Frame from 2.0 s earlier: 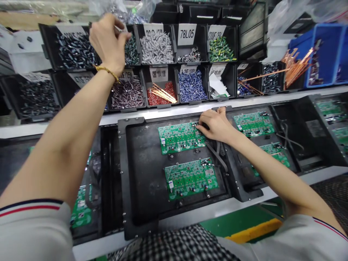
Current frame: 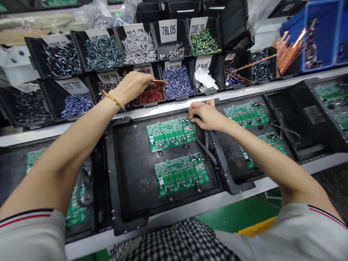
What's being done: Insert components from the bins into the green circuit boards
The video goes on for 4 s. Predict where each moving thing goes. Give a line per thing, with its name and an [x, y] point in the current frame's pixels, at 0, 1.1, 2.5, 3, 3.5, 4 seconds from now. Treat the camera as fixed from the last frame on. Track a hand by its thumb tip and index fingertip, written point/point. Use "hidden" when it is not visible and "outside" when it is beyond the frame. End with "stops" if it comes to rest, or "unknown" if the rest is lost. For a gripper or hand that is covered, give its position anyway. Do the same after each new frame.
bundle of copper strips: hidden [100, 86] [140, 117] [122, 104] [131, 119] [142, 125]
thin copper strip: hidden [176, 95] [168, 116] [172, 132] [172, 134] [169, 132]
right hand: [195, 119]/[193, 122] [166, 103]/[162, 107] [158, 132]/[157, 123] [177, 135]/[169, 138] [178, 137]/[167, 139] [171, 142]/[164, 139]

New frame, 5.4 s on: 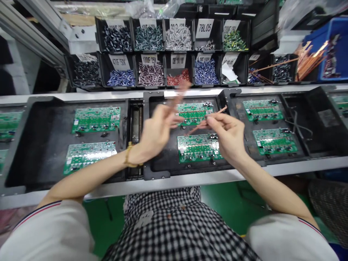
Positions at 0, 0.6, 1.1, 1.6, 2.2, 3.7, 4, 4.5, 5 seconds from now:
bundle of copper strips: [177, 97] [115, 160] [127, 151] [116, 115] [131, 116] [119, 108] [113, 108] [109, 111] [120, 118]
black tray with two green circuit boards: [75, 142] [75, 142] [75, 142] [99, 148] [125, 142] [137, 139] stops
thin copper strip: [207, 121] [194, 151] [193, 151] [217, 144] stops
thin copper strip: hidden hidden hidden hidden hidden [124, 103] [136, 116] [140, 119] hidden
left hand: [170, 118]/[171, 119] [122, 171]/[123, 171] [129, 163]/[127, 166] [116, 128]/[122, 135] [128, 121]/[127, 127] [120, 110]/[121, 114] [112, 109]/[117, 115] [108, 111]/[115, 117] [116, 117]/[121, 123]
right hand: [205, 124]/[198, 126] [201, 151]/[189, 153] [197, 155]/[189, 153] [150, 179]/[152, 174] [165, 160]/[174, 168] [123, 101]/[128, 103] [138, 115]/[138, 120] [142, 120]/[141, 125] [126, 123]/[129, 128]

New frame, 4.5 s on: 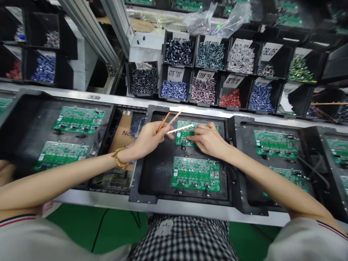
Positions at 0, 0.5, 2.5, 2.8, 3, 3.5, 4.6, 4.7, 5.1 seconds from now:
bundle of copper strips: [169, 125] [185, 138] [229, 101] stops
thin copper strip: [191, 136] hidden [198, 133] stops
thin copper strip: hidden [198, 130] [200, 174] [193, 174] [192, 173] [192, 172] [198, 172] stops
left hand: [172, 127]/[174, 134] [185, 139]/[185, 144] unknown
right hand: [194, 138]/[187, 140] [191, 145]/[189, 149] [223, 179]/[213, 176] [204, 184]/[193, 178] [198, 183]/[189, 178] [197, 183]/[188, 177] [214, 164]/[212, 165] [214, 163]/[213, 164] [216, 163]/[216, 165]

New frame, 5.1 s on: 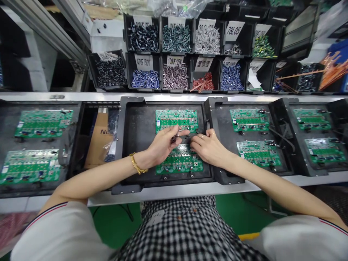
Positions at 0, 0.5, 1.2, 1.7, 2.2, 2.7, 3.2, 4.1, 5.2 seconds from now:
left hand: [180, 125]/[181, 131] [186, 138]/[189, 141] [184, 135]/[189, 136] [187, 133]/[191, 140] [182, 127]/[187, 125] [185, 120]/[189, 120] [183, 118]/[189, 122] [164, 65]/[173, 66] [122, 61]/[120, 54]
right hand: [192, 145]/[194, 147] [191, 138]/[192, 139] [196, 144]/[196, 146] [195, 145]/[197, 147] [192, 112]/[190, 114] [191, 110]/[191, 112] [191, 109]/[190, 111] [195, 109]/[193, 111] [232, 76]/[232, 81]

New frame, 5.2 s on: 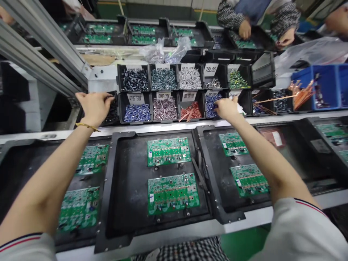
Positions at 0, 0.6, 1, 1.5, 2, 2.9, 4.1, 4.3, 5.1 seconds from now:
left hand: [115, 102]/[113, 98] [155, 140]/[159, 138] [200, 144]/[206, 145] [202, 138]/[209, 134] [214, 140]/[219, 139] [214, 143]/[220, 141] [228, 184]/[232, 191] [229, 177]/[229, 178] [223, 166]/[221, 174]
right hand: [216, 105]/[217, 108] [209, 102]/[206, 102] [207, 153]/[200, 153] [232, 135]/[226, 138] [218, 134]/[217, 137] [217, 133]/[216, 137] [231, 168]/[229, 173] [231, 168]/[230, 173] [229, 170]/[230, 175]

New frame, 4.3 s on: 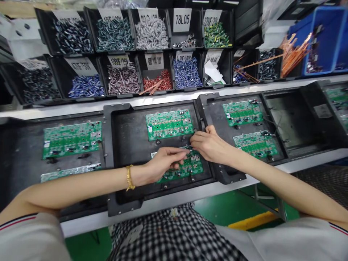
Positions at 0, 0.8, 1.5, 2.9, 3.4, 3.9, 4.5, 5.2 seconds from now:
left hand: [188, 153]/[190, 154] [183, 142]/[180, 151] [184, 154]/[188, 157] [86, 43]/[88, 46] unknown
right hand: [196, 144]/[196, 149] [194, 147]/[195, 152] [195, 142]/[194, 146] [186, 106]/[185, 110] [184, 106]/[185, 111] [179, 110]/[179, 115] [190, 111]/[189, 112] [177, 118]/[179, 117]

